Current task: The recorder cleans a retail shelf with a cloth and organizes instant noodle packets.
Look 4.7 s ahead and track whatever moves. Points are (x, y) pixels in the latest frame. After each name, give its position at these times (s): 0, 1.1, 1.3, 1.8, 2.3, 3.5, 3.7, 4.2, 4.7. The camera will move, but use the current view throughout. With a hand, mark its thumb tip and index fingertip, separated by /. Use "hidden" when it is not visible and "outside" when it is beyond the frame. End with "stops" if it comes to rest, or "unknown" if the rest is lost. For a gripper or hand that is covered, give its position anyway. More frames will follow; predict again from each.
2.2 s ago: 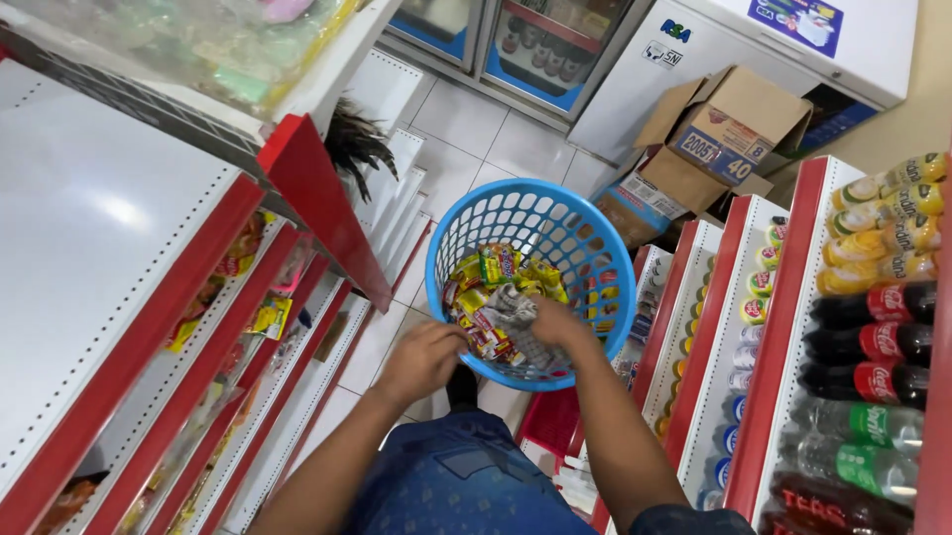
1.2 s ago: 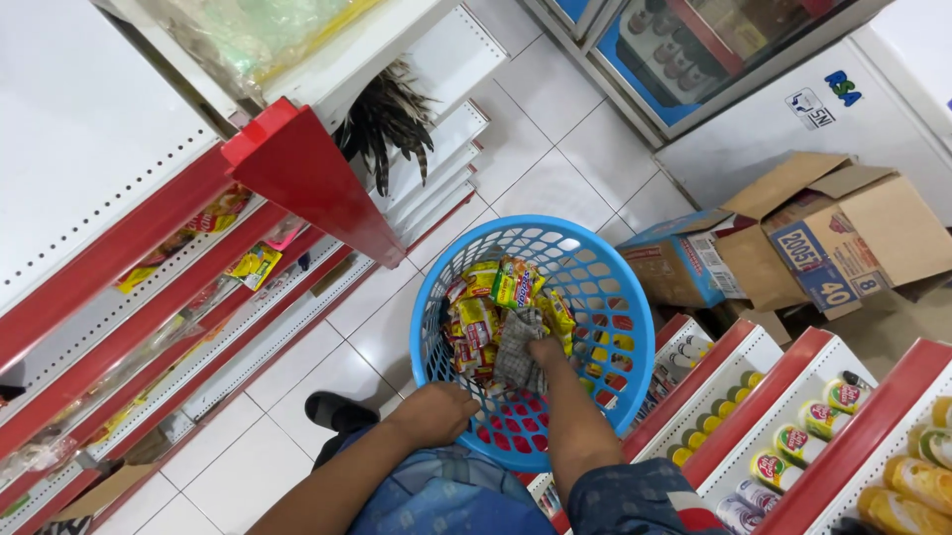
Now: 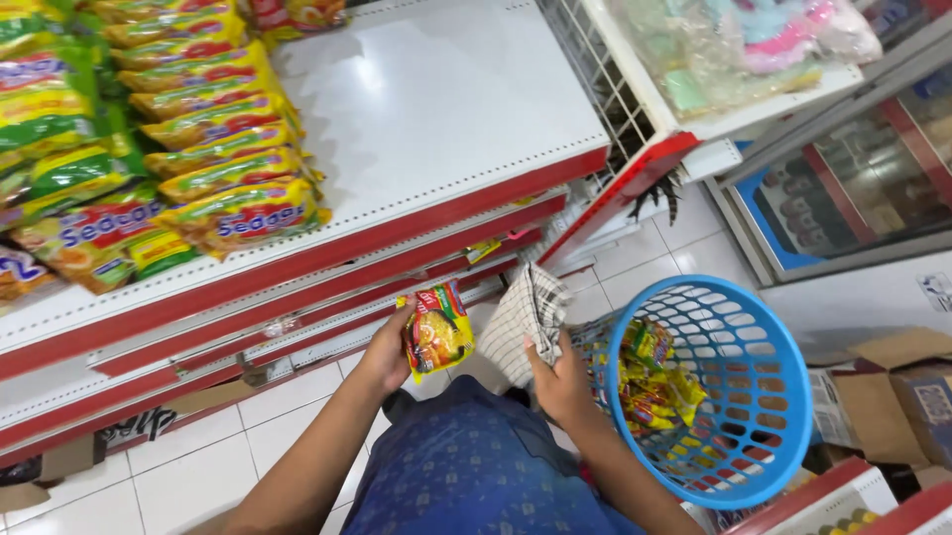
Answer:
checkered cloth: (525, 320) (416, 268) (362, 299) (435, 279) (429, 106) (365, 75) (395, 88) (584, 338) (649, 439)
yellow Indomie noodle packet: (434, 328) (402, 328) (394, 299) (429, 189) (374, 56) (313, 31) stops
left hand: (407, 297)/(432, 304) (379, 300)/(410, 298) (376, 277)/(423, 273) (342, 178)/(378, 164) (361, 93)/(300, 66) (367, 95)/(324, 67) (359, 93)/(341, 63) (569, 301)/(575, 290) (628, 424)/(645, 422)
right hand: (526, 350)/(533, 324) (409, 309)/(415, 278) (367, 345)/(361, 298) (414, 269)/(448, 189) (387, 58)/(384, 31) (333, 31)/(363, 6) (379, 79)/(420, 60) (580, 339)/(576, 317) (649, 419)/(670, 416)

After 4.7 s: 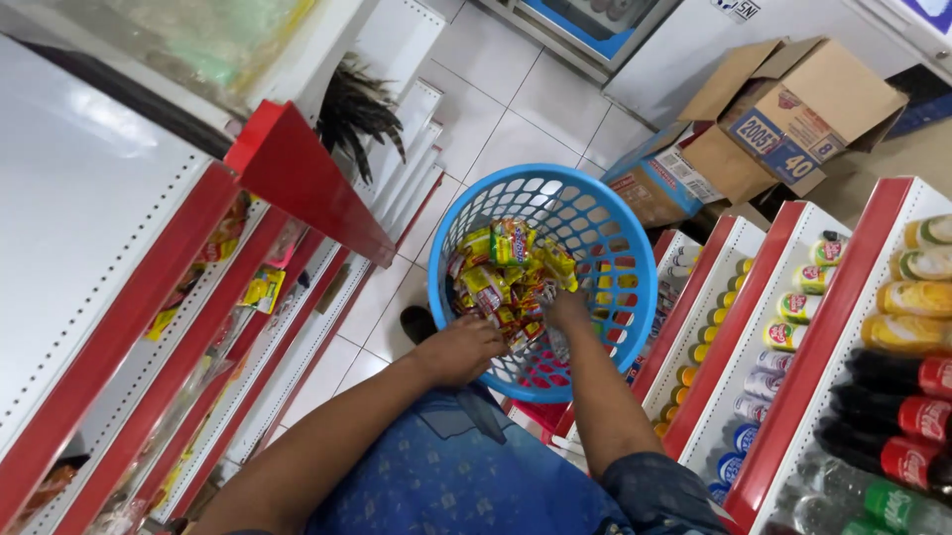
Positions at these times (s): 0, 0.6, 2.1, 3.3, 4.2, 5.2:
checkered cloth: (552, 320) (551, 304) outside outside outside outside
yellow Indomie noodle packet: hidden hidden (314, 465) (255, 443) outside outside
left hand: (489, 367)/(504, 353) (490, 368)/(484, 356) (194, 521)/(245, 461) outside/(179, 519) outside outside
right hand: (542, 303)/(559, 286) (545, 288)/(555, 277) outside outside/(234, 534) outside outside

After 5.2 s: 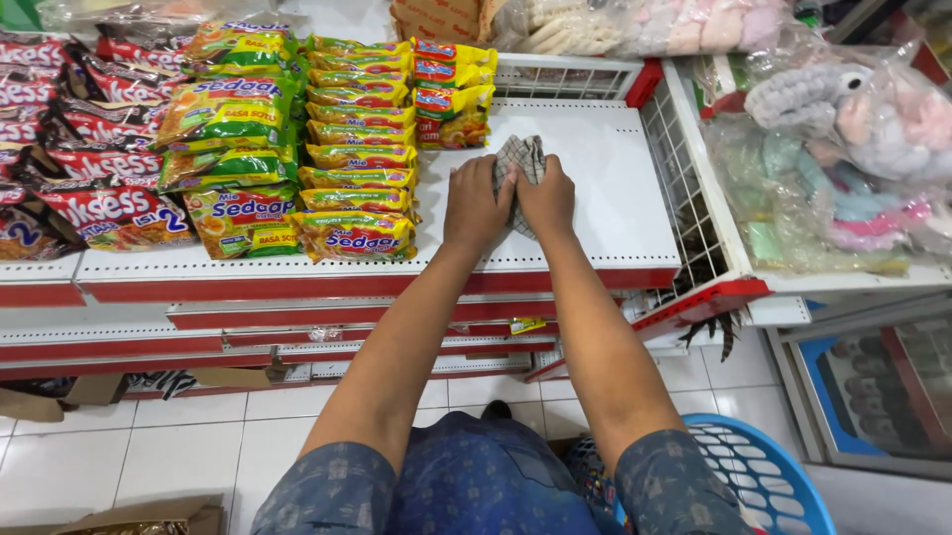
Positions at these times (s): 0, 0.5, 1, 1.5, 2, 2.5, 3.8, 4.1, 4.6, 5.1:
checkered cloth: (519, 171) (597, 437) outside outside outside outside (556, 373) (468, 436) (456, 387) (536, 209)
yellow Indomie noodle packet: hidden hidden hidden hidden hidden (642, 531) (495, 399) (425, 374) (459, 294) (511, 144)
left hand: (514, 177)/(493, 157) (579, 436)/(581, 407) (612, 522)/(616, 509) outside outside (672, 532)/(700, 478) (513, 396)/(546, 405) (446, 340)/(477, 352) (389, 308)/(404, 299) (439, 207)/(441, 200)
right hand: (514, 167)/(538, 170) (584, 457)/(593, 426) outside outside outside outside (546, 412)/(545, 386) (463, 484)/(458, 435) (447, 354)/(472, 318) (517, 176)/(526, 153)

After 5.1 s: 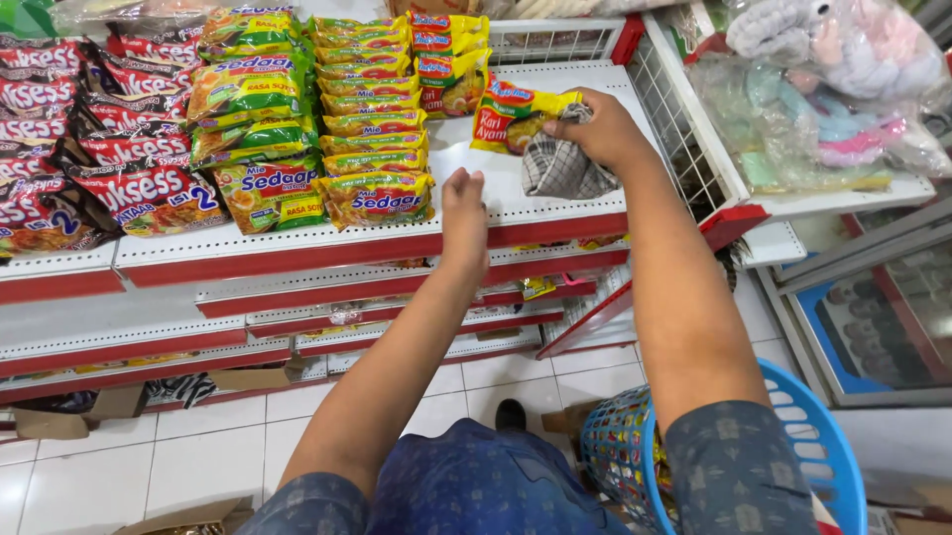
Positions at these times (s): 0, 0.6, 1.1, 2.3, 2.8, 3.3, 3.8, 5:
checkered cloth: (562, 163) (510, 142) (505, 146) (566, 371) (642, 450) (724, 471) (650, 488) (652, 500)
yellow Indomie noodle packet: (519, 117) (461, 98) (465, 97) (482, 90) stops
left hand: (472, 170)/(470, 166) (496, 138)/(479, 110) (492, 135)/(470, 104) (564, 358)/(563, 349) (634, 452)/(636, 429) (730, 452)/(728, 430) (700, 478)/(692, 463) (694, 498)/(688, 482)
right hand: (544, 133)/(548, 112) (483, 103)/(490, 83) (486, 110)/(497, 90) (589, 395)/(611, 371) (684, 431)/(695, 428) (724, 471)/(732, 463) (662, 482)/(661, 482) (672, 496)/(671, 490)

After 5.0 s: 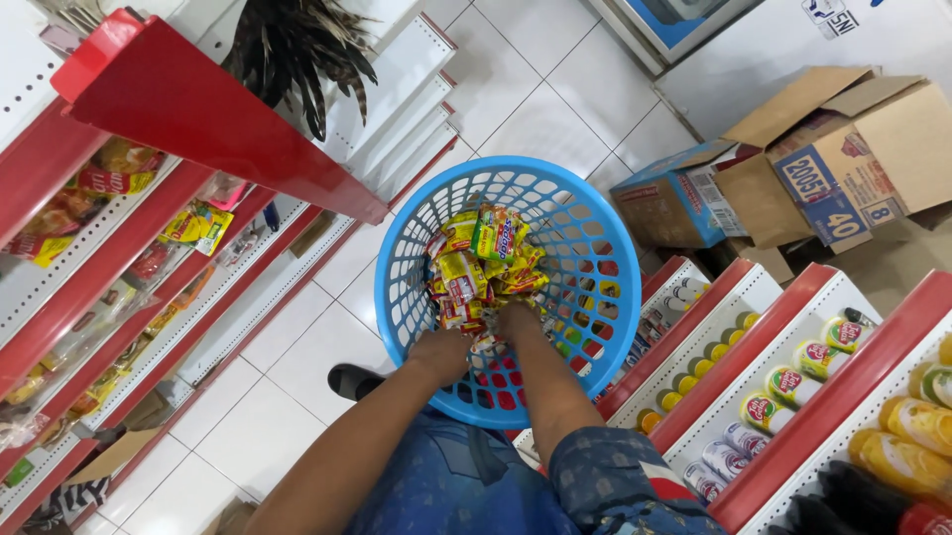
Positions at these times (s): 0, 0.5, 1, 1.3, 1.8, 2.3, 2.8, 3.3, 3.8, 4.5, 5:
checkered cloth: (491, 336) (529, 324) (454, 304) (215, 404) (204, 503) outside outside outside outside outside outside
yellow Indomie noodle packet: hidden (464, 305) (349, 342) (295, 430) (180, 408) (88, 496) outside outside outside outside outside
left hand: (467, 366)/(465, 346) (444, 331)/(448, 280) (335, 368)/(357, 312) (238, 393)/(301, 373) (122, 427)/(174, 399) (45, 468)/(65, 453) outside outside outside outside outside
right hand: (504, 321)/(506, 311) (543, 326)/(540, 302) (473, 301)/(467, 277) (270, 415)/(213, 378) (218, 481)/(192, 469) outside/(15, 534) outside outside outside outside outside

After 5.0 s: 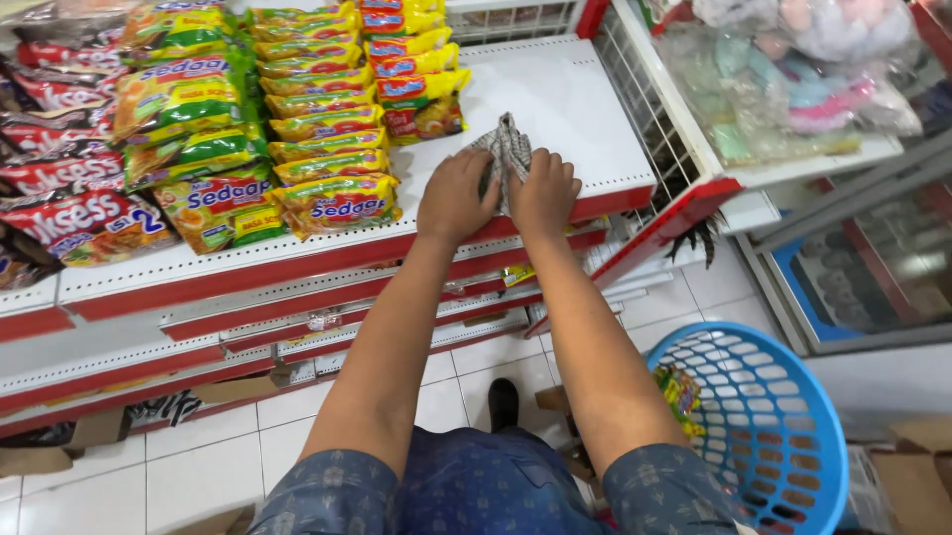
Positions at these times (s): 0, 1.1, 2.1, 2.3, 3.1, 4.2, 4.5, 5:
checkered cloth: (503, 155) (640, 478) (653, 495) (716, 492) (577, 397) (539, 452) (537, 420) (540, 306)
yellow Indomie noodle packet: hidden hidden hidden (726, 436) (553, 353) (451, 357) (502, 327) (478, 246)
left hand: (496, 178)/(485, 157) (668, 472)/(667, 462) (664, 464)/(658, 452) (704, 430)/(680, 413) (537, 340)/(576, 347) (428, 361)/(435, 358) (513, 391)/(517, 380) (438, 261)/(440, 259)
right hand: (512, 175)/(533, 165) (653, 462)/(667, 469) (662, 470)/(667, 479) (713, 466)/(708, 462) (586, 433)/(575, 400) (511, 424)/(509, 407) (525, 359)/(517, 335) (505, 271)/(507, 239)

